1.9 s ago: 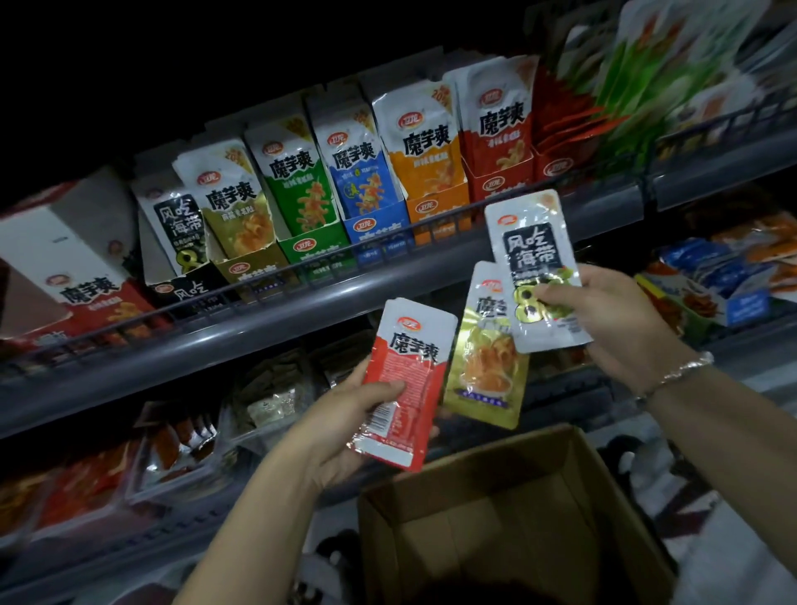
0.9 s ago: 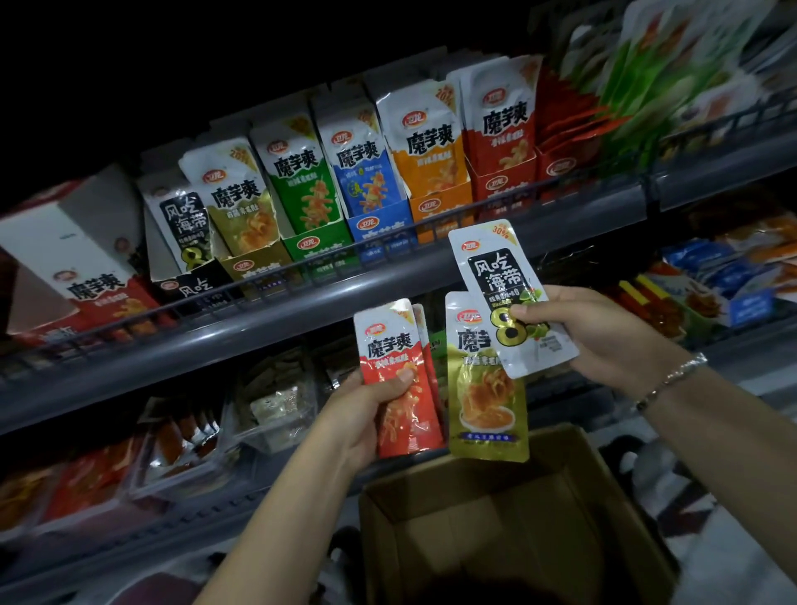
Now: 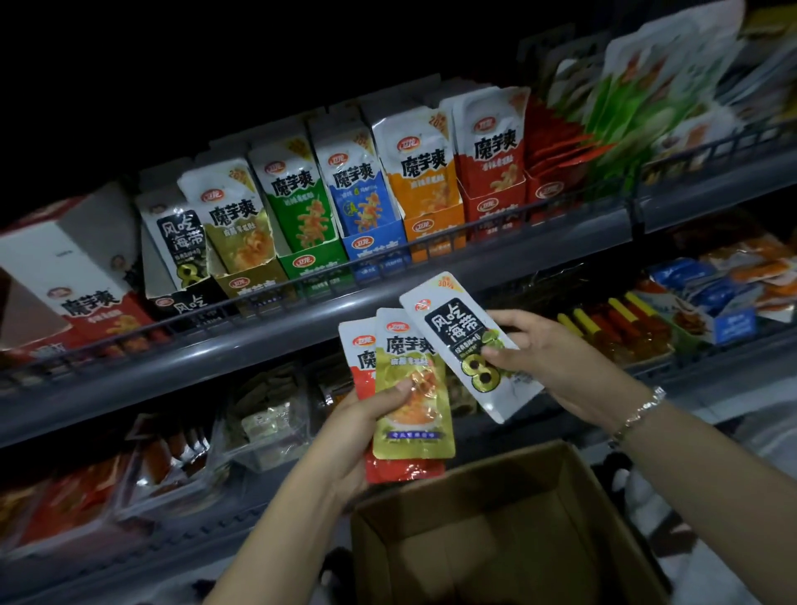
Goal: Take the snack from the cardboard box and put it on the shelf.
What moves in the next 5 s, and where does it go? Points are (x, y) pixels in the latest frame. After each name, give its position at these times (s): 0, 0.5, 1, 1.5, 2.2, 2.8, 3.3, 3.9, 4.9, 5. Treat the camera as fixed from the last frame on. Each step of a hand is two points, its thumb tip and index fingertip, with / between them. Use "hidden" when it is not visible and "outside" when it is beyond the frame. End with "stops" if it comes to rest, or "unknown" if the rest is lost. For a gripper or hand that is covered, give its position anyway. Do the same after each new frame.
black and white kelp snack packet: (472, 347) (379, 303) (223, 285) (136, 188) (180, 241) stops
gold and white konjac snack packet: (412, 384) (331, 344) (190, 337) (182, 332) (191, 328) (232, 287) (233, 169) (248, 223) (236, 218) (236, 218)
red and white konjac snack packets: (369, 393) (290, 353) (137, 349) (122, 347) (129, 344) (164, 310) (224, 320) (231, 304) (423, 201) (446, 192)
left hand: (418, 395)/(423, 376) (363, 367)/(347, 333) (205, 349)/(191, 320) (171, 321)/(170, 306) (181, 320)/(182, 302) (212, 294)/(212, 265) (191, 288)/(222, 279) (215, 285)/(215, 277) (405, 209)/(411, 184) (430, 198)/(432, 175)
right hand: (478, 351)/(470, 324) (370, 317)/(381, 322) (192, 264)/(198, 230) (118, 168)/(151, 154) (158, 217)/(151, 174) (182, 261)/(185, 222) (196, 144)/(206, 109) (221, 207)/(205, 157) (425, 198)/(429, 187) (451, 209)/(449, 192)

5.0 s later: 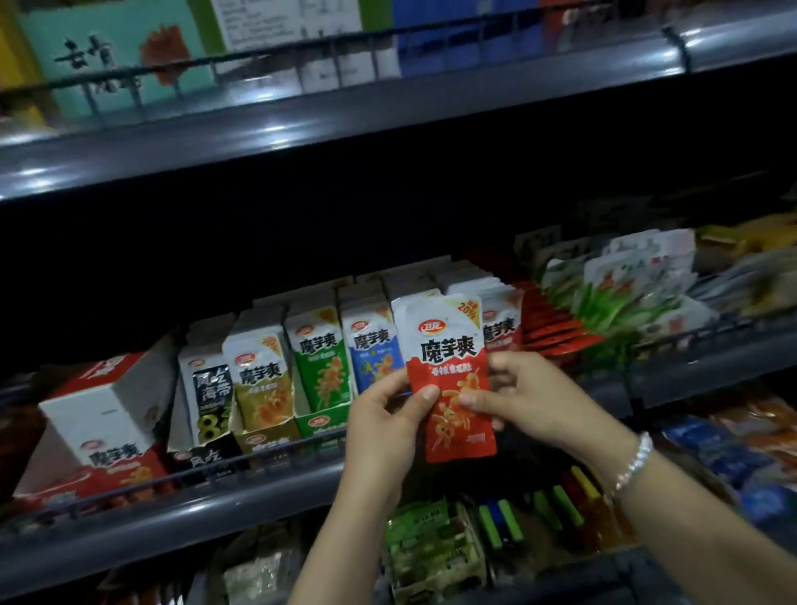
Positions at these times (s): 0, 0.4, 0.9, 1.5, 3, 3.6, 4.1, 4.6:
red and white konjac snack packets: (450, 377) (505, 311) (486, 316) (482, 325) (485, 335) stops
left hand: (435, 386)/(437, 367) (487, 315)/(479, 311) (468, 327)/(461, 326) (466, 337)/(462, 335) (476, 292)/(447, 269) (419, 298)/(391, 282) (417, 294)/(403, 282) (398, 301)/(391, 278)
right hand: (453, 399)/(451, 381) (506, 317)/(519, 305) (494, 326)/(501, 307) (496, 327)/(507, 327) (492, 290)/(499, 260) (462, 288)/(464, 274) (437, 292)/(441, 295) (421, 306)/(427, 302)

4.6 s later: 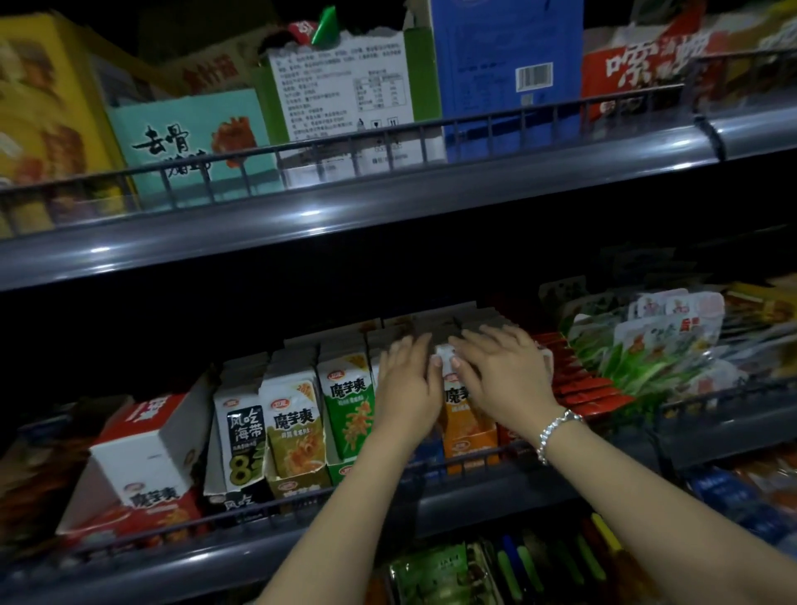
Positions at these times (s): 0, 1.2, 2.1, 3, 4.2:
left hand: (434, 354)/(426, 328) (359, 388)/(348, 360) (285, 407)/(256, 374) (284, 412)/(249, 393) (302, 489)/(290, 453)
right hand: (456, 360)/(459, 352) (396, 392)/(402, 367) (307, 426)/(317, 373) (293, 428)/(317, 368) (360, 494)/(354, 446)

